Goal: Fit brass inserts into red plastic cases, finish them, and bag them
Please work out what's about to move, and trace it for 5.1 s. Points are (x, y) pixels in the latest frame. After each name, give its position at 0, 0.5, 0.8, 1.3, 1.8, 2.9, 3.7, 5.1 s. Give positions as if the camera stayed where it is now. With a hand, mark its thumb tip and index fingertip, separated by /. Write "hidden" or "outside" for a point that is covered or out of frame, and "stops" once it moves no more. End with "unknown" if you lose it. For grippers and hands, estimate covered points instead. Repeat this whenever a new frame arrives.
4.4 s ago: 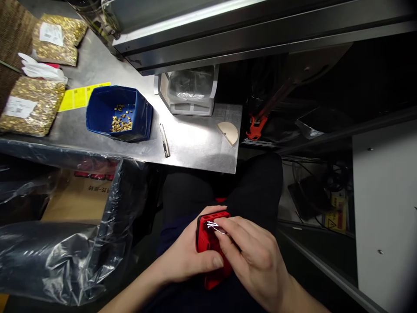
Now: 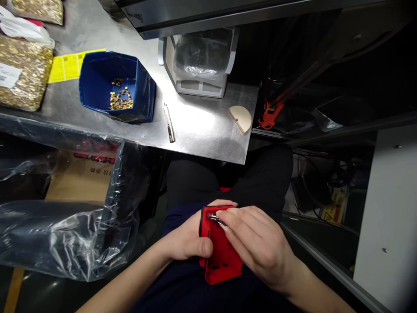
red plastic case with black trim: (220, 246) (220, 239) (214, 226) (213, 223) (214, 222) (221, 232) (161, 257) outside
metal nail clipper: (217, 220) (231, 219) (223, 228) (213, 233) (214, 231) (249, 184) (207, 148) outside
left hand: (209, 254)/(237, 205) (210, 266)/(232, 200) (221, 291)/(219, 195) (228, 294)/(220, 197) (227, 290)/(220, 197) (224, 276)/(225, 195) (140, 272)/(199, 218) unknown
right hand: (230, 229)/(218, 216) (239, 230)/(232, 221) (225, 239)/(222, 234) (216, 239)/(211, 242) (215, 237)/(210, 241) (247, 191)/(246, 184) (207, 151)/(209, 144) outside

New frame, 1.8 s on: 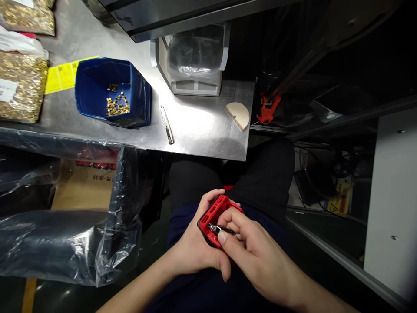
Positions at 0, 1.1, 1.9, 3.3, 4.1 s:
red plastic case with black trim: (218, 220) (226, 229) (167, 257) outside (202, 298)
metal nail clipper: (218, 229) (251, 179) (207, 147) outside (231, 209)
left hand: (236, 287)/(222, 194) (232, 273)/(228, 192) (146, 275)/(203, 217) unknown
right hand: (220, 235)/(216, 239) (250, 187)/(248, 180) (207, 150)/(208, 142) outside (229, 211)/(223, 198)

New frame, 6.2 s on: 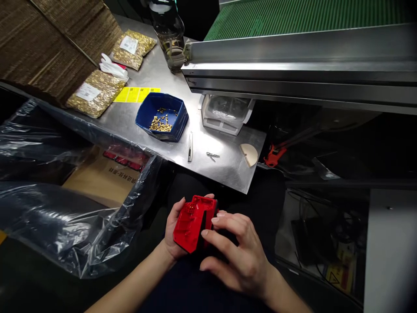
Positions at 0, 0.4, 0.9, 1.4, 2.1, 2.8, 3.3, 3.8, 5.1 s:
red plastic case with black trim: (195, 223) (210, 212) (207, 211) (209, 227) (213, 241) (212, 242) (212, 240) (206, 213) (211, 229)
left hand: (187, 198)/(212, 196) (201, 201)/(207, 187) (199, 206)/(208, 188) (198, 219)/(218, 198) (204, 229)/(224, 212) (204, 231)/(223, 211) (203, 227)/(220, 212) (201, 198)/(203, 188) (198, 214)/(217, 197)
right hand: (206, 268)/(205, 235) (208, 235)/(203, 228) (204, 240)/(201, 235) (231, 213)/(225, 210) (228, 195)/(222, 205) (233, 196)/(227, 210) (236, 195)/(226, 199) (226, 211)/(223, 208) (218, 200)/(214, 210)

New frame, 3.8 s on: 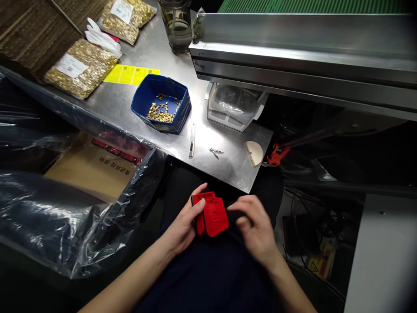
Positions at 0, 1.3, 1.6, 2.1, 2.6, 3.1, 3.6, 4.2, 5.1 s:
red plastic case with black trim: (210, 215) (217, 234) (207, 234) (202, 266) (205, 246) (203, 253) (201, 262) (202, 260) (201, 254)
beige half-round pad: (255, 152) (255, 152) (255, 152) (251, 152) (261, 191) (213, 261) (214, 257) (206, 266) (218, 248)
left hand: (206, 200)/(206, 187) (204, 218)/(221, 198) (200, 213)/(217, 204) (187, 248)/(200, 228) (197, 212)/(211, 216) (205, 213)/(213, 223) (206, 217)/(214, 236) (205, 215)/(212, 239) (203, 213)/(213, 234)
right hand: (234, 216)/(229, 211) (225, 203)/(219, 212) (222, 197)/(222, 197) (252, 156)/(256, 149) (253, 190)/(252, 186) (219, 272)/(223, 272) (213, 269)/(221, 271) (212, 267)/(223, 271) (217, 255)/(228, 260)

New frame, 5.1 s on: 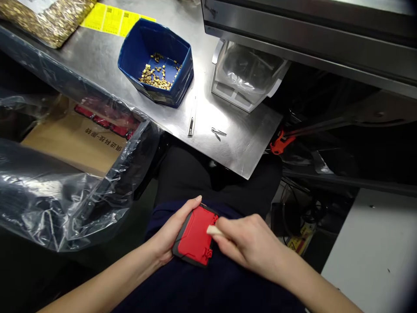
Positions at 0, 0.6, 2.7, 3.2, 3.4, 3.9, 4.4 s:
red plastic case with black trim: (195, 236) (194, 238) hidden (172, 210) (168, 215) (174, 220) (173, 212)
beige half-round pad: (214, 230) (211, 241) (243, 140) stops
orange air blow gun: (281, 143) (281, 143) (281, 143) (273, 162) (217, 216) (219, 215) (244, 216)
right hand: (214, 238)/(224, 244) (209, 242)/(221, 245) (281, 130)/(281, 121) (281, 161)/(274, 156) (237, 224)/(234, 220) (239, 223)/(238, 222) (261, 224)/(257, 223)

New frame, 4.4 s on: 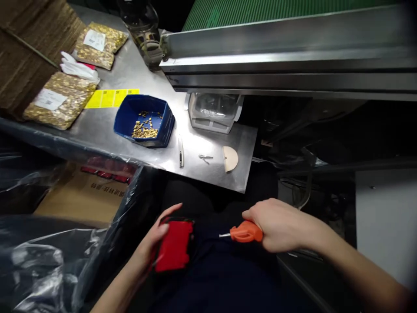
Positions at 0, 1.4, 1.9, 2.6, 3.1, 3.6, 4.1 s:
red plastic case with black trim: (173, 245) (205, 166) (210, 166) (205, 160) stops
orange air blow gun: (246, 232) (263, 149) stops
small clear plastic bag: hidden hidden hidden hidden hidden (232, 164) (258, 198)
left hand: (169, 226)/(176, 205) (203, 154)/(202, 156) (208, 153)/(206, 151) (193, 135)/(188, 125) (161, 129)/(161, 129) (231, 162)/(234, 148) (251, 194)/(246, 196)
right hand: (262, 237)/(258, 237) (226, 159)/(226, 148) (206, 114)/(207, 112) (211, 119)/(217, 116) (215, 128)/(213, 128) (250, 170)/(248, 172) (271, 188)/(265, 193)

